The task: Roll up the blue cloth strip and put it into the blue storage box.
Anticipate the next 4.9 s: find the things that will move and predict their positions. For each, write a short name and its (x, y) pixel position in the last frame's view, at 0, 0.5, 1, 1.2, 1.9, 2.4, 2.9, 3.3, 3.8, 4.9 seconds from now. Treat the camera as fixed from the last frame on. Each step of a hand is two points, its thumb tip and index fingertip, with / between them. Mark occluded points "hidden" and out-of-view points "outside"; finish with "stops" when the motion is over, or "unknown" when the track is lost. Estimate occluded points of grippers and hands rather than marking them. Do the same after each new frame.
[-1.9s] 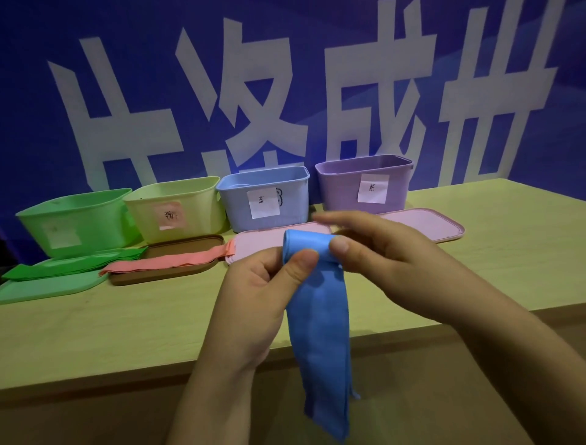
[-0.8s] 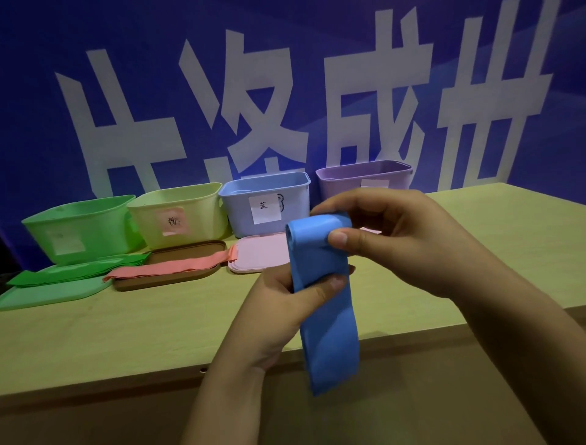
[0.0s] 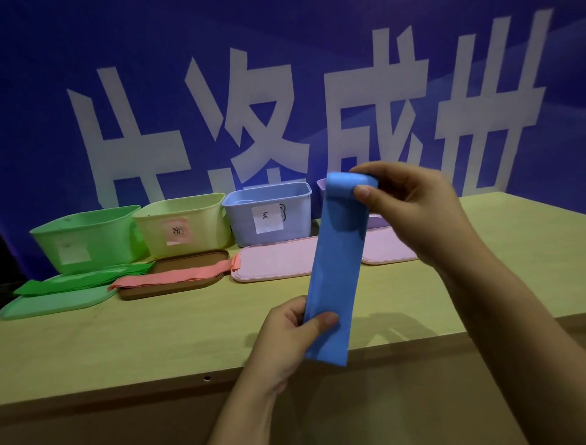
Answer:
blue cloth strip: (338, 264) (346, 257) (339, 305) (338, 312) (331, 329) (325, 342) (325, 311) (328, 319) (327, 311) (333, 287)
left hand: (341, 315)/(337, 310) (343, 309)/(352, 322) (338, 253)/(339, 232) (333, 257)/(337, 237) (329, 264)/(336, 259) (322, 294)/(325, 269) (332, 289)/(322, 252) (342, 290)/(344, 273) (335, 283)/(341, 270) (332, 292)/(339, 280)
right hand: (357, 185)/(351, 161) (346, 182)/(337, 157) (331, 232)/(318, 203) (335, 239)/(325, 211) (331, 271)/(320, 249) (329, 276)/(300, 252) (320, 259)/(304, 233) (326, 250)/(313, 217) (339, 255)/(326, 224) (353, 252)/(333, 227)

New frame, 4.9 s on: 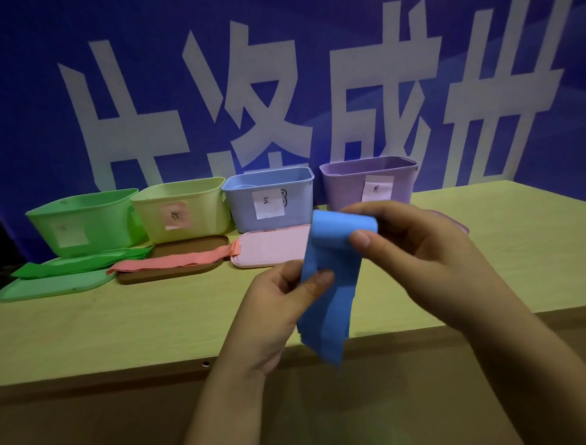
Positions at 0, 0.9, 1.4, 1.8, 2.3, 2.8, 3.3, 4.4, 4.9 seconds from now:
blue cloth strip: (338, 275) (346, 278) (348, 293) (340, 311) (344, 301) (344, 291) (346, 288) (348, 298) (344, 302)
left hand: (336, 281)/(343, 267) (354, 292)/(353, 264) (347, 279)/(350, 265) (351, 273)/(351, 275) (343, 288)/(342, 259) (344, 277)/(342, 247) (345, 266)/(345, 255) (352, 284)/(353, 269) (346, 283)/(349, 270)
right hand: (361, 238)/(339, 212) (355, 244)/(343, 208) (349, 253)/(335, 222) (346, 279)/(328, 248) (350, 263)/(330, 237) (344, 256)/(335, 225) (345, 256)/(337, 224) (348, 263)/(339, 229) (349, 283)/(343, 251)

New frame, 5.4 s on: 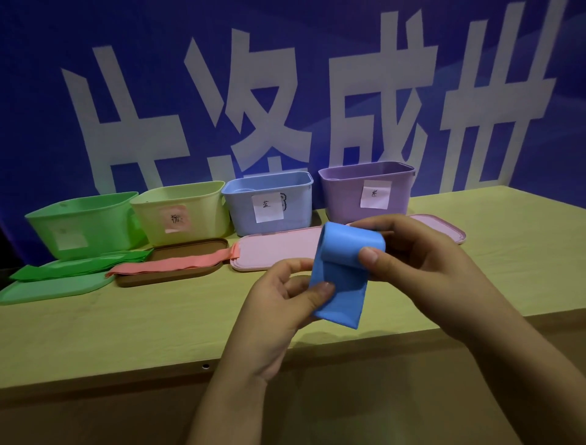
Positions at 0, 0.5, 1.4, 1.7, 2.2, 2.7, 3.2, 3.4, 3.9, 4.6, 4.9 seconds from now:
blue cloth strip: (344, 272) (351, 253) (343, 267) (339, 271) (341, 264) (337, 277) (342, 284) (346, 285) (361, 290) (349, 308) (351, 315)
left hand: (334, 287)/(325, 261) (320, 281)/(313, 275) (336, 297)/(347, 272) (334, 286)/(337, 269) (333, 284)/(339, 261) (336, 273)/(335, 265) (357, 318)/(345, 263) (367, 315)/(355, 256) (376, 283)/(367, 265) (386, 308)/(363, 288) (355, 295)/(355, 291)
right hand: (368, 256)/(350, 225) (382, 240)/(367, 216) (348, 277)/(352, 243) (333, 286)/(340, 262) (356, 271)/(348, 232) (341, 298)/(329, 261) (362, 257)/(354, 272) (360, 271)/(339, 268) (353, 301)/(356, 287) (372, 295)/(354, 306) (355, 298)/(353, 311)

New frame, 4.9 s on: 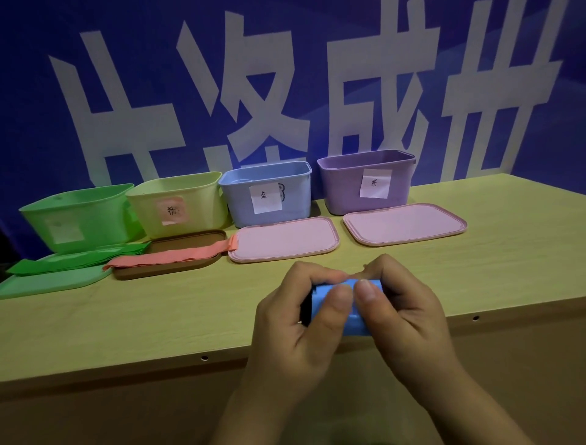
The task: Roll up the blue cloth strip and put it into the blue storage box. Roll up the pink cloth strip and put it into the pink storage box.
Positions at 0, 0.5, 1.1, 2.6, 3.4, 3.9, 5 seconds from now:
blue cloth strip: (351, 306) (291, 220) (270, 145) (269, 189) (269, 189) hidden hidden
pink cloth strip: (173, 256) (173, 256) (173, 256) (173, 256) (161, 188) (179, 96) hidden
left hand: (355, 286)/(355, 282) (280, 200)/(288, 213) (272, 161)/(268, 141) (246, 164)/(251, 166) (192, 240)/(200, 225) (183, 178)/(184, 178) (320, 253)/(321, 217)
right hand: (355, 289)/(352, 302) (295, 236)/(295, 205) (267, 151)/(267, 133) (257, 160)/(257, 153) (218, 227)/(215, 226) (211, 163)/(211, 160) (321, 259)/(328, 230)

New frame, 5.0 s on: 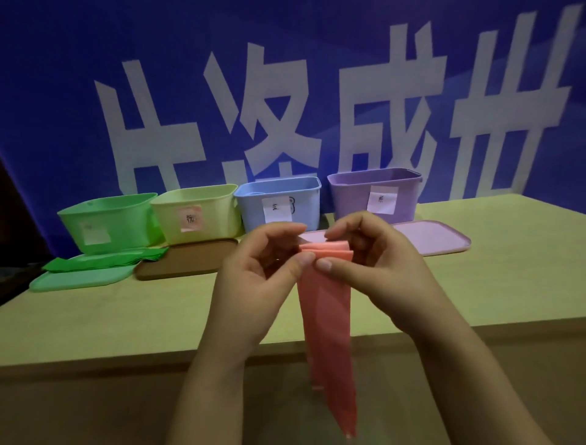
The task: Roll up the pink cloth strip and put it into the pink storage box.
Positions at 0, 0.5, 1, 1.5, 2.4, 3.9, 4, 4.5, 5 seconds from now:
pink cloth strip: (328, 326) (327, 254) (309, 239) (304, 250) (303, 257) (311, 258) (311, 265) (312, 271) (312, 273)
left hand: (315, 257)/(316, 226) (329, 295)/(329, 257) (313, 276)/(331, 248) (312, 272)/(324, 244) (308, 274)/(324, 252) (316, 270)/(314, 246) (314, 279)/(320, 264) (302, 280)/(316, 280) (303, 280)/(321, 276)
right hand: (316, 264)/(324, 239) (337, 272)/(342, 262) (335, 264)/(338, 262) (329, 273)/(330, 270) (325, 272)/(330, 271) (322, 279)/(334, 276) (319, 281)/(331, 276) (335, 287)/(331, 280) (332, 285)/(328, 275)

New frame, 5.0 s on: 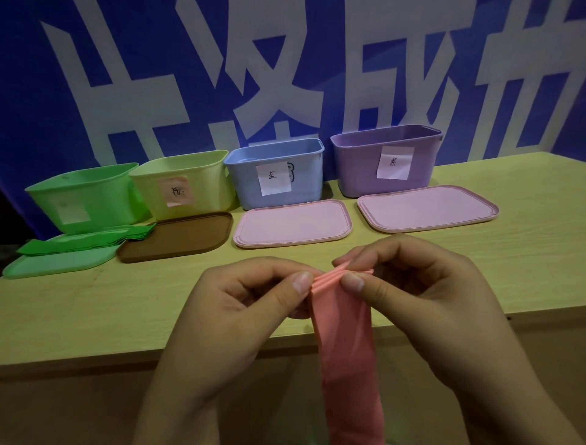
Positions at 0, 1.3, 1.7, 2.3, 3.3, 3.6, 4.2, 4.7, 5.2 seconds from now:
pink cloth strip: (348, 356) (334, 358) (336, 367) (348, 366) (344, 373) (344, 374) (351, 371) (344, 381) (347, 379)
left hand: (309, 282)/(335, 274) (329, 278)/(344, 263) (326, 278)/(339, 265) (346, 283)/(346, 277) (341, 283)/(345, 282) (348, 296)/(335, 294) (348, 289)/(333, 290) (349, 301)/(334, 307) (352, 294)/(338, 299)
right hand: (351, 289)/(344, 273) (358, 307)/(358, 281) (365, 305)/(359, 280) (359, 302)/(351, 277) (355, 296)/(342, 267) (362, 285)/(348, 263) (373, 302)/(355, 277) (343, 329)/(352, 291) (363, 308)/(357, 283)

